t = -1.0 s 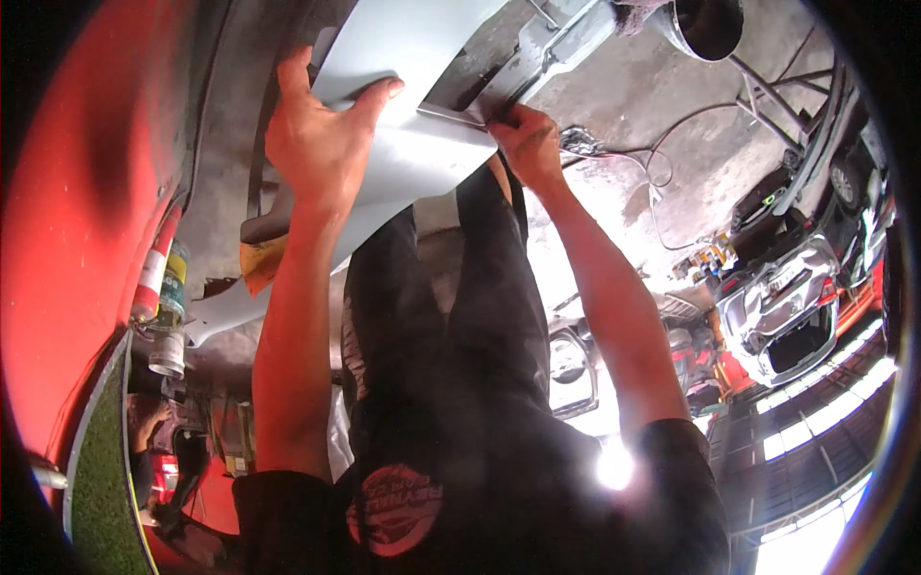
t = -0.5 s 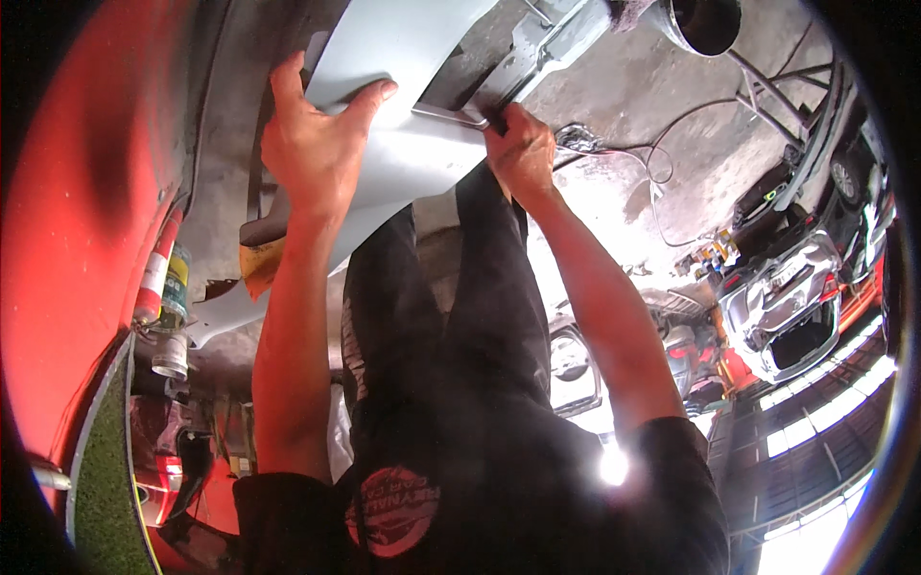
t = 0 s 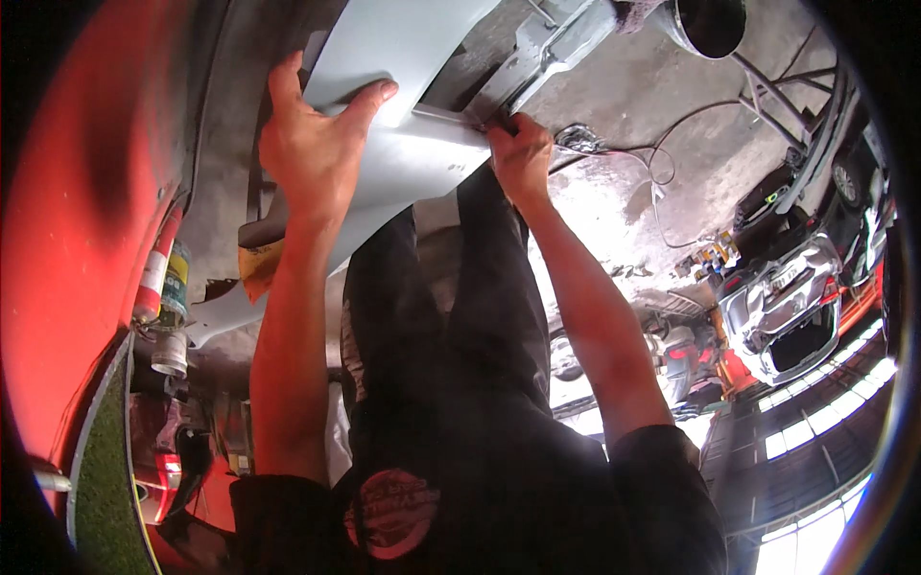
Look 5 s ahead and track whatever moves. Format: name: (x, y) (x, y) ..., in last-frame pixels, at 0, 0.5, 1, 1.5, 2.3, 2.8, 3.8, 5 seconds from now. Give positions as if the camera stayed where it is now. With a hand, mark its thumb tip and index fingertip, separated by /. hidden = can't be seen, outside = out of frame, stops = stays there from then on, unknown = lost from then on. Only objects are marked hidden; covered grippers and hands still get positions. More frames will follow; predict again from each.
small dark piece of sandpaper: (502, 122) (500, 118) (491, 117) (500, 116) (525, 89) (521, 93) (544, 69) (507, 112)
right hand: (492, 125)/(495, 126) (488, 124)/(498, 129) (488, 130)/(489, 138) (496, 116)/(506, 123) (518, 96)/(524, 106) (517, 97)/(520, 108) (535, 68)/(541, 81) (499, 115)/(503, 120)

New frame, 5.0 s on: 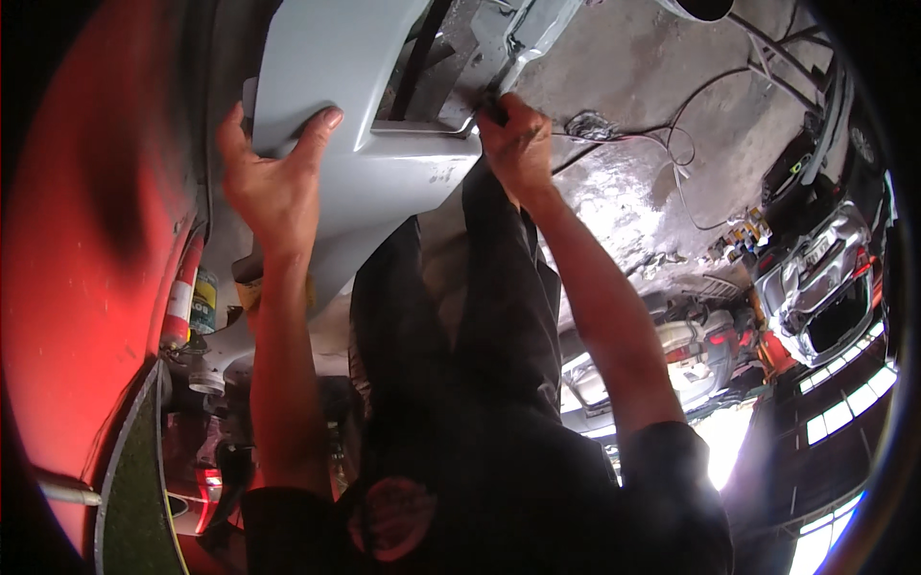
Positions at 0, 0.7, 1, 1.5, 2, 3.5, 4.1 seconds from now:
small dark piece of sandpaper: (494, 111) (480, 121) (542, 84) hidden hidden hidden hidden
right hand: (484, 115)/(491, 120) (467, 128)/(478, 133) (533, 84)/(535, 69) (489, 176)/(462, 131) (513, 138)/(469, 121) outside unknown

